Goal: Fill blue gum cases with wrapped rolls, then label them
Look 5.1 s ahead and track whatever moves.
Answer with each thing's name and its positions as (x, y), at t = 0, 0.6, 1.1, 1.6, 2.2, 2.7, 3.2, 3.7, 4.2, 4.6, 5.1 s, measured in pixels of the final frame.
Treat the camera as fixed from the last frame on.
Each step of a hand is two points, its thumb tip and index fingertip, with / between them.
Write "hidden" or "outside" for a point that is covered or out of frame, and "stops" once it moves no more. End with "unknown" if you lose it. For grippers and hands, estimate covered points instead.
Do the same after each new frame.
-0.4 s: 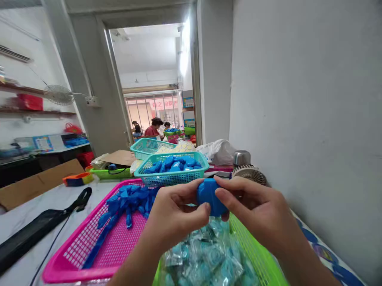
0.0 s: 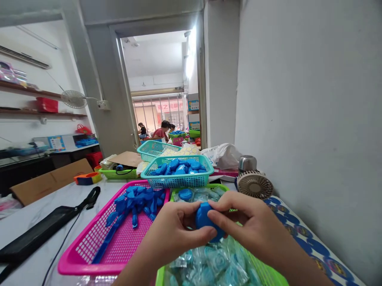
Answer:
blue plastic gum case: hidden hidden hidden (148, 235) (164, 193) (190, 178) (195, 208) (186, 194) (192, 187) (193, 190) (191, 199)
wrapped teal gum roll: hidden hidden hidden hidden (196, 208) (216, 189) (215, 190) (218, 199) (228, 193) (225, 196) (212, 203)
left hand: (219, 233)/(217, 230) (155, 176)/(153, 173) (145, 200)/(145, 192) (151, 242)/(157, 230) (182, 195)/(179, 193) (212, 175)/(208, 184) (207, 199)/(212, 184) (213, 189)/(210, 189) (195, 186)/(198, 184) (184, 192)/(192, 184) (182, 207)/(190, 193)
right hand: (208, 211)/(211, 219) outside/(186, 232) outside/(183, 234) (213, 284)/(188, 240) (190, 213)/(195, 211) (210, 203)/(206, 177) (214, 202)/(220, 178) (227, 205)/(213, 197) (226, 195)/(224, 185) (220, 198)/(220, 186) (214, 212)/(209, 205)

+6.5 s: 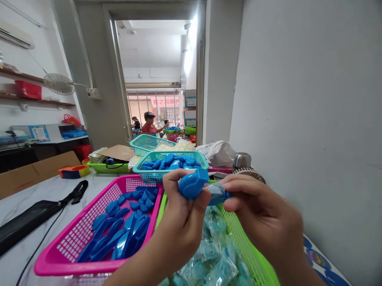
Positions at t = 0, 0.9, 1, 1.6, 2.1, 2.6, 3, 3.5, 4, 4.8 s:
blue plastic gum case: (199, 188) (211, 213) (216, 205) (214, 196) (157, 163) hidden hidden hidden hidden hidden
blue plastic gum case: hidden hidden hidden hidden hidden hidden (158, 188) (195, 187) (195, 190) (183, 189)
wrapped teal gum roll: hidden hidden hidden hidden hidden hidden hidden (212, 191) (209, 180) (217, 186)
left hand: (202, 187)/(191, 177) (229, 249)/(207, 177) (229, 234)/(203, 174) (220, 207)/(223, 178) (161, 156)/(157, 149) (143, 216)/(142, 209) (173, 177)/(170, 171) (217, 186)/(211, 191) (209, 185)/(206, 185) (179, 169)/(178, 169)
right hand: (222, 194)/(224, 189) (229, 221)/(222, 218) (233, 209)/(230, 205) (229, 194)/(229, 192) (184, 264)/(180, 252) (200, 278)/(169, 237) (192, 238)/(175, 220) (219, 183)/(227, 160) (213, 187)/(209, 184) (213, 196)/(232, 206)

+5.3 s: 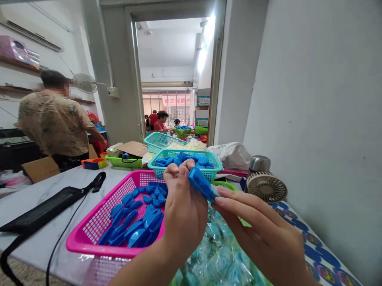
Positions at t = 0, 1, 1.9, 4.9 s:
blue plastic gum case: (201, 184) (211, 180) (227, 194) (223, 188)
wrapped teal gum roll: (215, 193) (223, 196) hidden (228, 194)
left hand: (179, 161)/(179, 171) (204, 176)/(209, 161) (213, 194)/(226, 182) (241, 200)/(221, 175)
right hand: (227, 205)/(216, 201) (233, 207)/(223, 198) (241, 201)/(228, 205) (249, 196)/(238, 191)

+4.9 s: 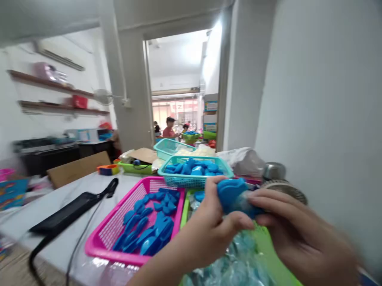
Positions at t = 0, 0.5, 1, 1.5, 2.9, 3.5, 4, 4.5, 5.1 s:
blue plastic gum case: (236, 198) (239, 203) (241, 212) (251, 215) (231, 233) hidden hidden hidden hidden
blue plastic gum case: hidden hidden hidden hidden hidden hidden hidden (218, 184) (227, 184)
left hand: (256, 211)/(233, 184) (250, 200)/(234, 183) (249, 212)/(224, 174) (268, 230)/(238, 187) (238, 241)/(239, 228) (161, 207)/(158, 203) (162, 215)/(159, 208) (236, 200)/(226, 195) (248, 188)/(242, 201)
right hand: (264, 207)/(252, 202) (267, 218)/(256, 190) (262, 220)/(256, 203) (278, 218)/(272, 216) (253, 226)/(248, 225) outside/(218, 240) unknown

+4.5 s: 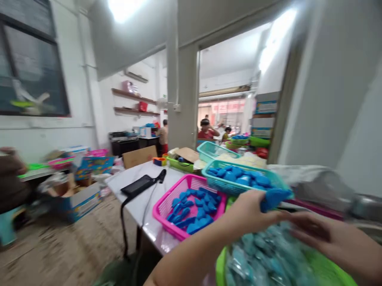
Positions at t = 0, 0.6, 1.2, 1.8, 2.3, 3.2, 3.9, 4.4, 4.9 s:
blue plastic gum case: (273, 199) (288, 202) (265, 189) (273, 199) (284, 204) (276, 206) (273, 205) (279, 201) (295, 212)
wrapped teal gum roll: hidden (324, 237) (304, 212) (313, 222) (360, 224) hidden (301, 215) (309, 213) hidden
left hand: (298, 223)/(283, 214) (319, 214)/(307, 225) (291, 195)/(288, 205) (303, 200)/(287, 212) (314, 201)/(298, 203) (281, 211)/(286, 200) (297, 217)/(292, 201) (287, 198)/(275, 189) (317, 233)/(285, 191)

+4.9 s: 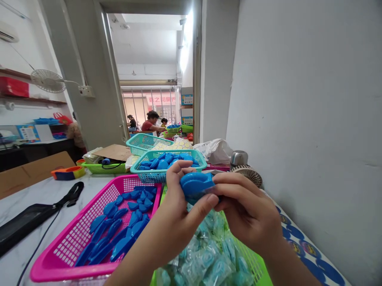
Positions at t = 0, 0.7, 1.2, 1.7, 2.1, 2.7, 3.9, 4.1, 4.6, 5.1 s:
blue plastic gum case: (198, 184) (210, 205) (217, 185) (191, 203) hidden hidden hidden hidden hidden hidden
blue plastic gum case: hidden hidden hidden hidden hidden (130, 220) (194, 166) (194, 173) (190, 180) (197, 185)
wrapped teal gum roll: hidden hidden hidden hidden hidden hidden hidden (200, 248) (195, 209) (213, 210)
left hand: (212, 196)/(192, 166) (220, 223)/(211, 169) (221, 196)/(206, 163) (195, 199)/(196, 186) (144, 182)/(142, 175) (138, 219)/(134, 215) (200, 174)/(198, 169) (200, 180)/(197, 185) (196, 192)/(191, 184) (217, 198)/(205, 199)
right hand: (222, 191)/(210, 194) (228, 207)/(222, 201) (232, 188)/(230, 186) (219, 187)/(212, 183) (193, 253)/(183, 227) (189, 226)/(191, 219) (216, 280)/(209, 261) (209, 260)/(208, 257) (196, 204)/(221, 218) (214, 189)/(208, 191)

